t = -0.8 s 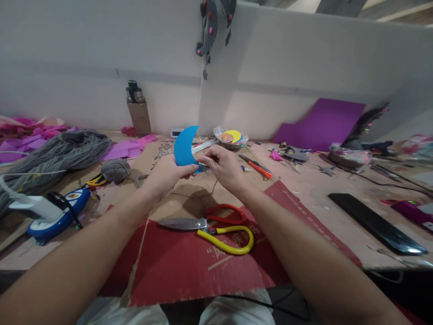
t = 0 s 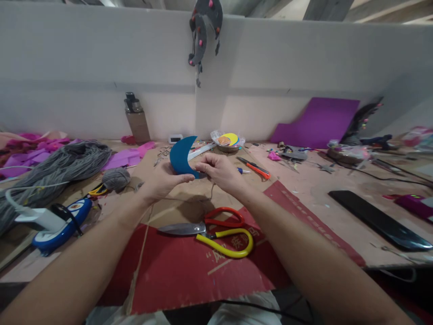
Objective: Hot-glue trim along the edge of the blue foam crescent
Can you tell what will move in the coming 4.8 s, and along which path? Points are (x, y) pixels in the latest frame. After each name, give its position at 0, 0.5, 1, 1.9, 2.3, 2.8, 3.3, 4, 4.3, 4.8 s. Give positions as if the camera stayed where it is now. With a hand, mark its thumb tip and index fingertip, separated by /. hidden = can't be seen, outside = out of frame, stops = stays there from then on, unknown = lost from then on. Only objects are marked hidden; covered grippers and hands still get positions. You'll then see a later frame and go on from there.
blue foam crescent: (179, 157) (174, 178) (175, 188) (178, 188) (178, 184) (175, 191) (176, 191) (178, 190) (178, 187) (176, 180)
gray yarn strand: (211, 191) (211, 194) (209, 195) (210, 195) (210, 195) (207, 198) (207, 197) (209, 196) (209, 194) (194, 169)
left hand: (196, 176)/(195, 169) (194, 174)/(193, 172) (195, 172)/(196, 172) (197, 173)/(196, 174) (176, 149)/(182, 157) (181, 154)/(179, 159) (182, 161)/(181, 162) (195, 173)/(197, 174) (194, 171)/(194, 174) (189, 163)/(188, 166)
right hand: (193, 164)/(201, 172) (196, 163)/(200, 171) (193, 168)/(199, 172) (194, 169)/(200, 173) (194, 168)/(203, 171) (189, 175)/(196, 176) (189, 175)/(196, 175) (193, 171)/(200, 173) (194, 170)/(198, 170) (194, 172)/(196, 155)

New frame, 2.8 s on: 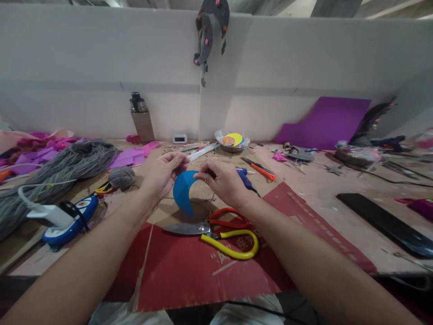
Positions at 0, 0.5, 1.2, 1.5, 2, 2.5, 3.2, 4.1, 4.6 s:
blue foam crescent: (181, 190) (181, 190) (183, 189) (183, 186) (181, 180) (180, 177) (175, 174) (175, 178) (177, 179)
blue hot glue gun: (244, 176) (244, 176) (244, 176) (244, 176) (244, 176) (244, 176) (237, 174) (221, 153) (215, 166)
gray yarn strand: (212, 198) (212, 197) (214, 196) (214, 194) (199, 168) (196, 167) (197, 192) (194, 189) (193, 186)
left hand: (186, 154)/(184, 158) (187, 160)/(186, 161) (200, 173)/(202, 174) (200, 171)/(199, 173) (194, 163)/(193, 166) (190, 159)/(190, 159) (182, 156)/(181, 158) (184, 163)/(182, 163) (187, 165)/(186, 166)
right hand: (194, 175)/(201, 176) (194, 174)/(201, 175) (198, 170)/(205, 172) (200, 169)/(203, 170) (199, 172)/(201, 154) (200, 169)/(196, 172) (236, 180)/(243, 180) (221, 174)/(222, 161) (216, 181)/(215, 166)

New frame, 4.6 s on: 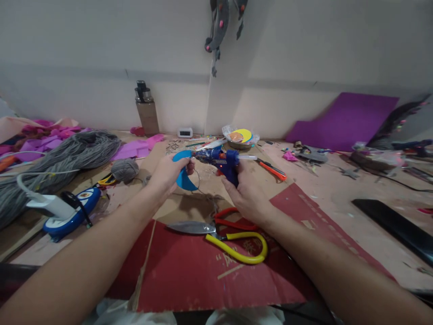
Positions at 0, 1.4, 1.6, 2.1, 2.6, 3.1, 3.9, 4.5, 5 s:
blue foam crescent: (182, 174) (184, 175) (185, 176) (184, 175) (183, 175) (184, 172) (184, 175) (191, 184) (194, 188)
blue hot glue gun: (225, 162) (227, 160) (227, 159) (227, 161) (241, 163) (248, 173) stops
gray yarn strand: (199, 182) (200, 182) (201, 182) (200, 182) (201, 191) (210, 193) (213, 191) (216, 185) (219, 185)
left hand: (193, 160)/(192, 160) (196, 159)/(195, 161) (197, 159)/(195, 162) (196, 159)/(194, 161) (195, 159)/(194, 159) (197, 156)/(193, 156) (197, 161)/(195, 161) (206, 170)/(206, 169) (211, 177)/(212, 177)
right hand: (224, 178)/(223, 162) (227, 177)/(226, 163) (227, 176)/(226, 162) (226, 178)/(225, 165) (243, 170)/(246, 170) (195, 172)/(202, 158) (201, 167)/(204, 167) (207, 157)/(216, 159) (211, 151)/(218, 158)

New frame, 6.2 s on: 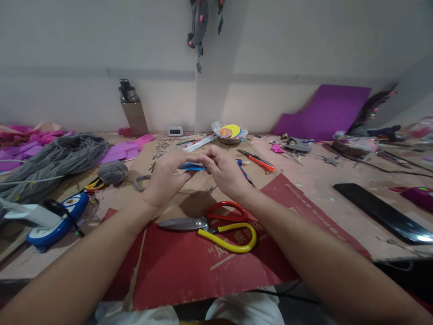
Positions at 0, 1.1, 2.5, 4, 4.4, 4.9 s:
blue foam crescent: (190, 167) (178, 145) (158, 141) (158, 144) (160, 144) (162, 145)
blue hot glue gun: (240, 165) hidden (230, 165) (210, 162) stops
gray yarn strand: (210, 190) (208, 188) (193, 181) stops
left hand: (198, 170)/(202, 163) (196, 160)/(196, 159) (178, 150)/(174, 152) (180, 154)/(174, 154) (180, 154)/(174, 155) (182, 154)/(177, 155)
right hand: (200, 156)/(206, 165) (200, 160)/(206, 154) (231, 171)/(240, 173) (210, 178)/(207, 167) stops

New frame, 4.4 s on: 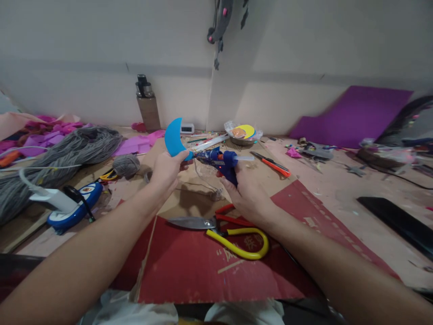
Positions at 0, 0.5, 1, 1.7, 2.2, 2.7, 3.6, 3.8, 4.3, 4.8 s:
blue foam crescent: (173, 139) (175, 140) (176, 140) (173, 138) (176, 139) (181, 140) (170, 137) (175, 138) (186, 141) (191, 139)
blue hot glue gun: (224, 161) (225, 160) (226, 159) (222, 161) (227, 159) (242, 165) (252, 167) stops
gray yarn strand: (203, 181) (203, 180) (204, 180) (203, 180) (203, 181) (205, 184) (197, 161) (200, 160) (215, 185) (219, 186)
left hand: (192, 151)/(187, 151) (194, 151)/(189, 152) (195, 151)/(190, 152) (192, 150)/(187, 150) (195, 151)/(191, 151) (199, 152)/(196, 155) (192, 147)/(185, 150) (195, 149)/(190, 153) (204, 154)/(203, 155) (209, 157)/(208, 155)
right hand: (223, 177)/(220, 166) (224, 177)/(220, 166) (225, 176)/(220, 165) (225, 177)/(220, 166) (225, 177)/(222, 166) (245, 166)/(251, 166) (201, 160)/(197, 164) (202, 159)/(202, 165) (207, 152)/(209, 160) (213, 150)/(213, 157)

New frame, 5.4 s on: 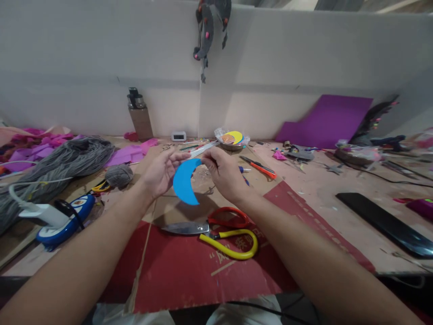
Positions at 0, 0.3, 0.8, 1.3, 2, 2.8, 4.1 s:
blue foam crescent: (182, 181) (181, 186) (181, 185) (182, 182) (176, 182) (176, 179) (161, 167)
blue hot glue gun: (242, 172) (242, 172) (242, 172) (242, 172) (242, 172) (242, 172) (227, 170)
gray yarn strand: (209, 190) (209, 191) (208, 189) (209, 188) (199, 179) (200, 173) (187, 178)
left hand: (183, 150)/(191, 156) (198, 173)/(200, 170) (194, 177)/(198, 175) (198, 174)/(197, 178) (195, 168)/(190, 172) (194, 166)/(190, 169) (170, 149)/(167, 152)
right hand: (204, 158)/(204, 163) (201, 163)/(201, 167) (200, 164)/(206, 168) (198, 163)/(205, 168) (197, 162)/(196, 163) (209, 146)/(200, 151) (228, 165)/(230, 166)

